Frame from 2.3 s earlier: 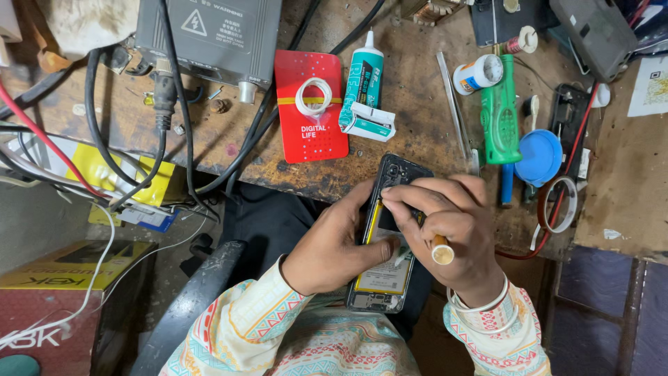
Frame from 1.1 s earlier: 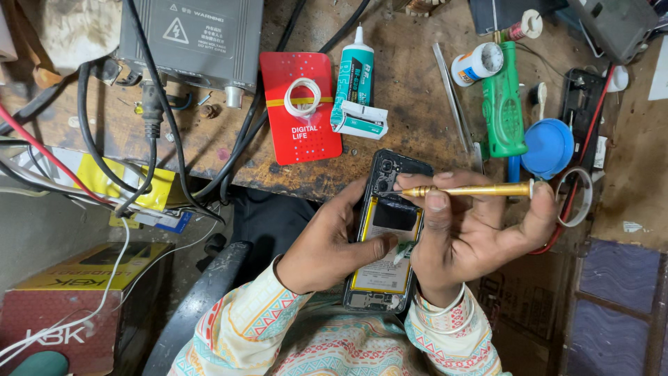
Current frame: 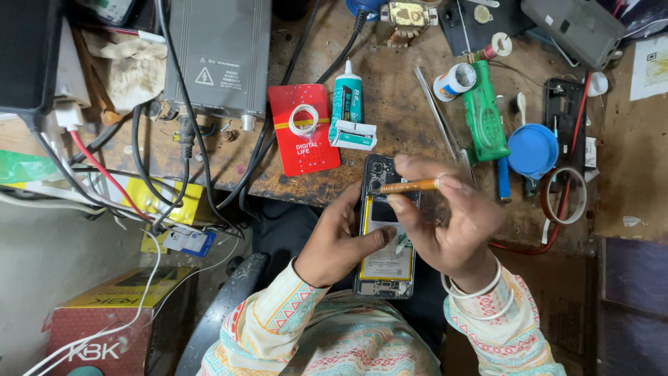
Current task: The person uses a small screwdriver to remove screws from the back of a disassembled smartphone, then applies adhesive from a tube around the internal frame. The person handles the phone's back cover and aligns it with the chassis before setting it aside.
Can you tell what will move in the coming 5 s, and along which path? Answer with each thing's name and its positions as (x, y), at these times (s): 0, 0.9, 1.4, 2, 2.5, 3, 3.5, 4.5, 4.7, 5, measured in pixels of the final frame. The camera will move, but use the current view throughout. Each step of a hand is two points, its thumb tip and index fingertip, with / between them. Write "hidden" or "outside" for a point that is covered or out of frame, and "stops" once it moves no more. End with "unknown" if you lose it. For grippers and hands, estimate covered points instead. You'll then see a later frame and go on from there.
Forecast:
gold precision screwdriver: (413, 186) (411, 189) (416, 190) (412, 188) (484, 145) (456, 147) (445, 212) (495, 199) (485, 200) (479, 200)
left hand: (389, 237)/(390, 182) (392, 245)/(391, 188) (383, 243)/(388, 190) (392, 246)/(391, 190) stops
right hand: (402, 204)/(444, 180) (391, 200)/(439, 172) (387, 208)/(441, 167) (389, 208)/(438, 165) (462, 149)/(535, 84) (443, 158)/(493, 98) (436, 211)/(483, 148) (487, 200)/(547, 185) (473, 200)/(529, 179) (469, 201)/(523, 181)

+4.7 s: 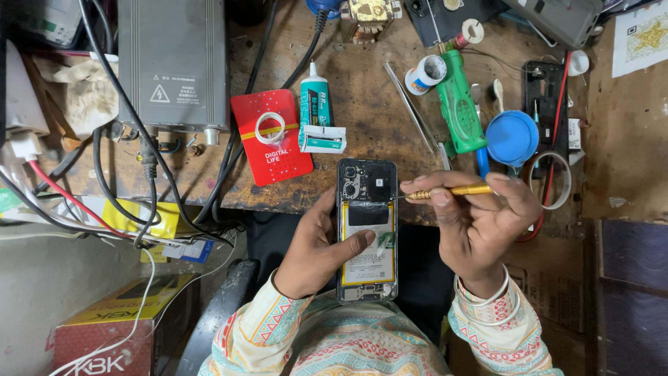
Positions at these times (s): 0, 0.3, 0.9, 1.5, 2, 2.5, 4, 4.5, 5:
gold precision screwdriver: (449, 192) (444, 192) (446, 196) (442, 188) (427, 179) (436, 180) (397, 132) (424, 163) (421, 173)
right hand: (439, 192)/(487, 168) (436, 193)/(483, 171) (418, 197)/(486, 185) (424, 193)/(478, 175) (418, 198)/(469, 166) (419, 195)/(475, 165) (391, 136)/(408, 79) (408, 169)/(467, 111) (406, 171)/(458, 114)

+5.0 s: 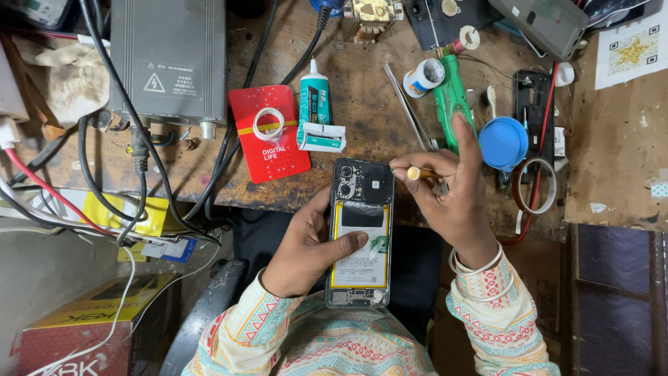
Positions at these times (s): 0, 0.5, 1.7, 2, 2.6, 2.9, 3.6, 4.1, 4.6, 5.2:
gold precision screwdriver: (420, 174) (470, 168) (456, 159) (453, 159) (446, 167) (447, 165) (446, 157) (444, 152) (371, 89) (392, 117)
right hand: (404, 173)/(460, 117) (464, 165)/(516, 157) (422, 167)/(511, 151) (419, 169)/(508, 151) (409, 173)/(491, 158) (440, 164)/(497, 157) (430, 161)/(484, 144) (432, 158)/(488, 138) (354, 103)/(390, 19) (375, 134)/(411, 71)

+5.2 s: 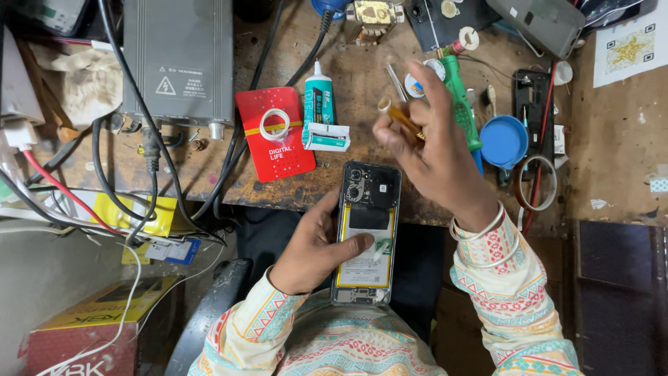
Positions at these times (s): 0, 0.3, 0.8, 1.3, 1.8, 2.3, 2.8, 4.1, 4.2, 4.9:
gold precision screwdriver: (401, 118) (380, 162) (372, 172) (433, 145) (406, 155) (408, 156) (409, 154) (407, 156) (408, 156) (395, 162)
right hand: (383, 135)/(421, 74) (369, 169)/(403, 100) (367, 171)/(385, 106) (433, 149)/(483, 119) (407, 158)/(450, 134) (408, 157)/(453, 133) (407, 157)/(454, 133) (405, 156)/(453, 136) (406, 156)/(453, 135) (370, 161)/(429, 146)

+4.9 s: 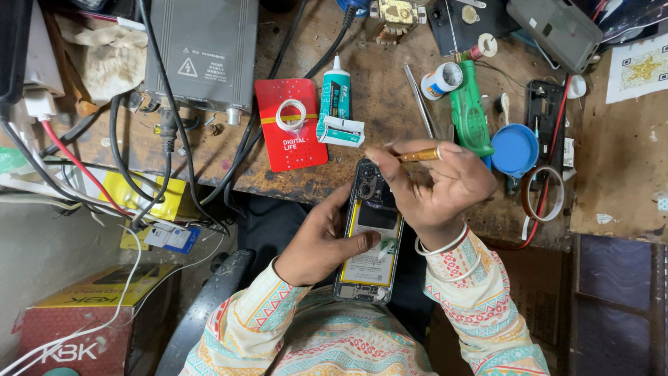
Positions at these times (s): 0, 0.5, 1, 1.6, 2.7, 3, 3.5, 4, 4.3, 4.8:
gold precision screwdriver: (411, 157) (403, 145) (407, 143) (401, 114) (443, 110) (503, 138) (447, 153) (407, 132) (398, 131) (407, 130)
long flat metal tool: (421, 104) (421, 104) (421, 104) (421, 104) (421, 104) (421, 104) (428, 121) (433, 124) stops
left hand: (375, 242)/(375, 184) (373, 244)/(374, 185) (372, 244)/(372, 183) (375, 245)/(375, 185) (373, 247)/(375, 191) stops
right hand: (385, 155)/(448, 142) (392, 155)/(439, 131) (382, 157)/(428, 124) (376, 148)/(391, 86) (420, 110)/(421, 80) (475, 137)/(488, 123) (433, 154)/(441, 131) (410, 138)/(403, 116) (404, 138)/(400, 117) (410, 133)/(411, 116)

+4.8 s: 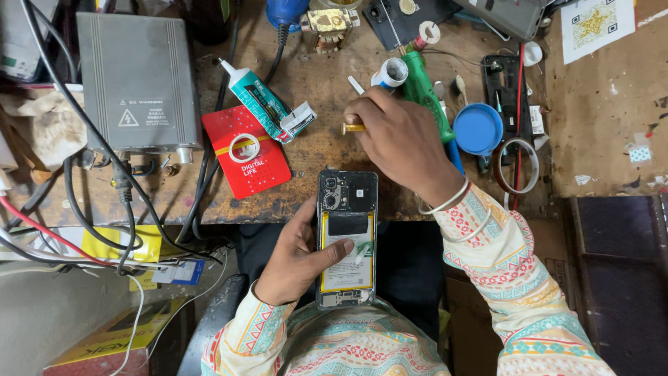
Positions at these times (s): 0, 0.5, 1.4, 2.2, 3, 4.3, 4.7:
opened black smartphone: (348, 238) (360, 254) (370, 290) (359, 286) (374, 285) (345, 243) (342, 241)
gold precision screwdriver: (357, 128) (433, 210) (461, 295) (405, 259) (435, 220) (413, 179) (397, 179)
left hand: (350, 250)/(344, 195) (359, 275)/(351, 209) (364, 316)/(362, 244) (364, 303)/(344, 223) (376, 310)/(363, 240) (349, 251)/(337, 196) (348, 248)/(333, 195)
right hand: (361, 130)/(356, 114) (405, 200)/(405, 188) (413, 253)/(426, 245) (384, 231)/(369, 210) (407, 238)/(394, 233) (410, 181)/(450, 151) (394, 177)/(429, 150)

